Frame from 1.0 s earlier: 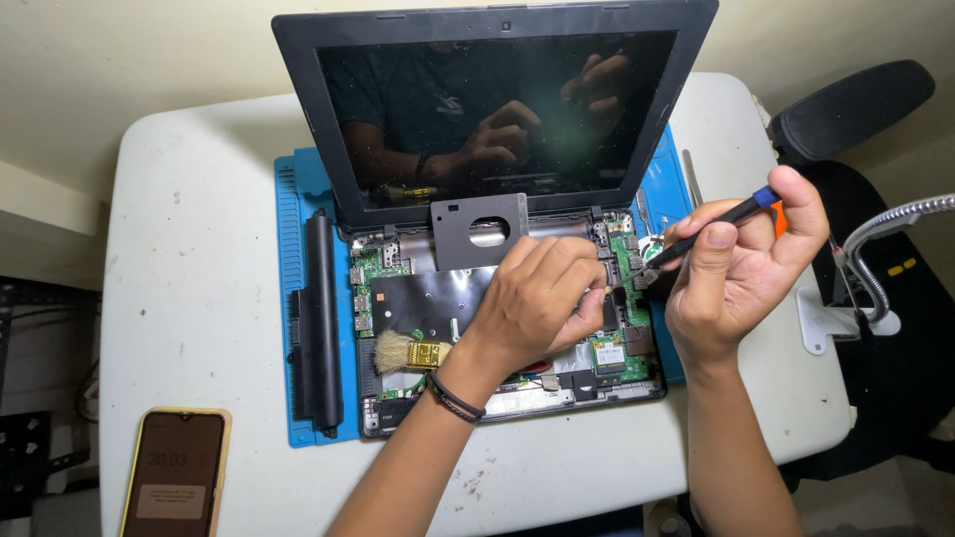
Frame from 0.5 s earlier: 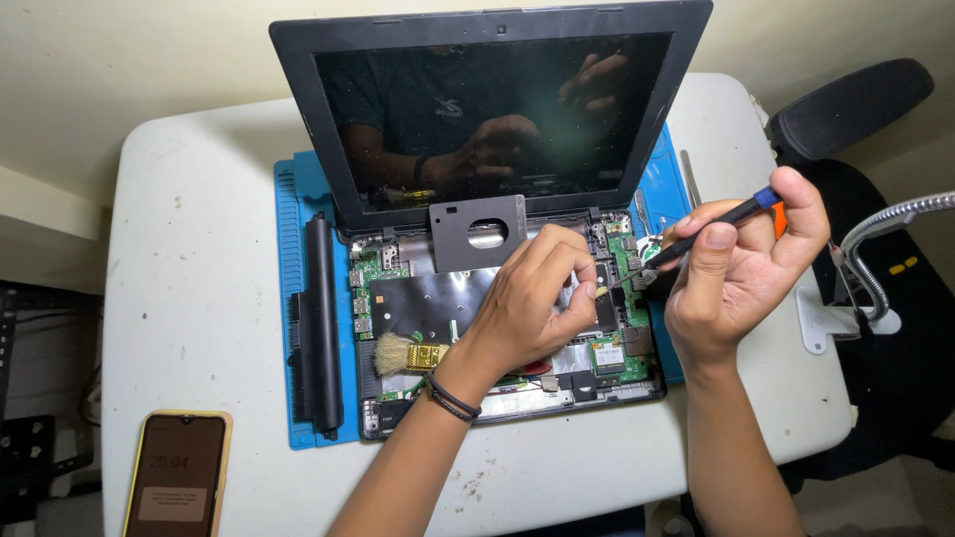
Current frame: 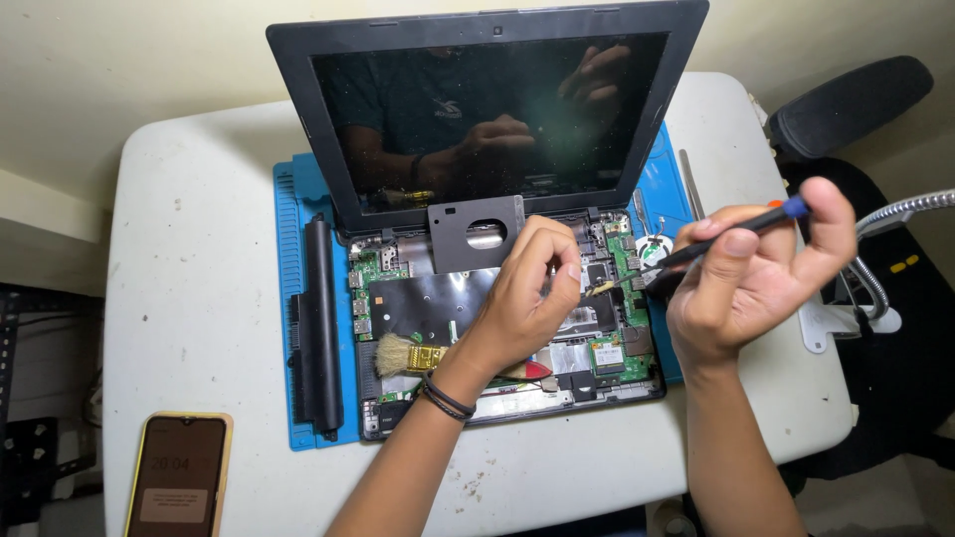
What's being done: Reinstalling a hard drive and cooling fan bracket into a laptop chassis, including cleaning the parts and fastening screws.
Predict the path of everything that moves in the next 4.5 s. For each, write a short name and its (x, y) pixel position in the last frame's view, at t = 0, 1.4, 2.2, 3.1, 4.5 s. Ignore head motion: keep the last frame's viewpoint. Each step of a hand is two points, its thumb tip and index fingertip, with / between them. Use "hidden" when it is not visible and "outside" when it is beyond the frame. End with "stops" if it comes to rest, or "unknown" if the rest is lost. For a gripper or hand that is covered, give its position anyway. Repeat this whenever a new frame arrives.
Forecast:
black precision screwdriver with blue cap: (709, 246) (791, 265) (765, 290) (719, 298) (727, 304)
left hand: (570, 265)/(573, 276) (568, 255)/(568, 274) (580, 284)/(591, 280) (586, 308)/(600, 296) (583, 330)/(615, 296)
right hand: (741, 225)/(812, 189) (839, 261)/(944, 266) (823, 283)/(887, 259) (765, 291)/(799, 266) (783, 297)/(814, 277)

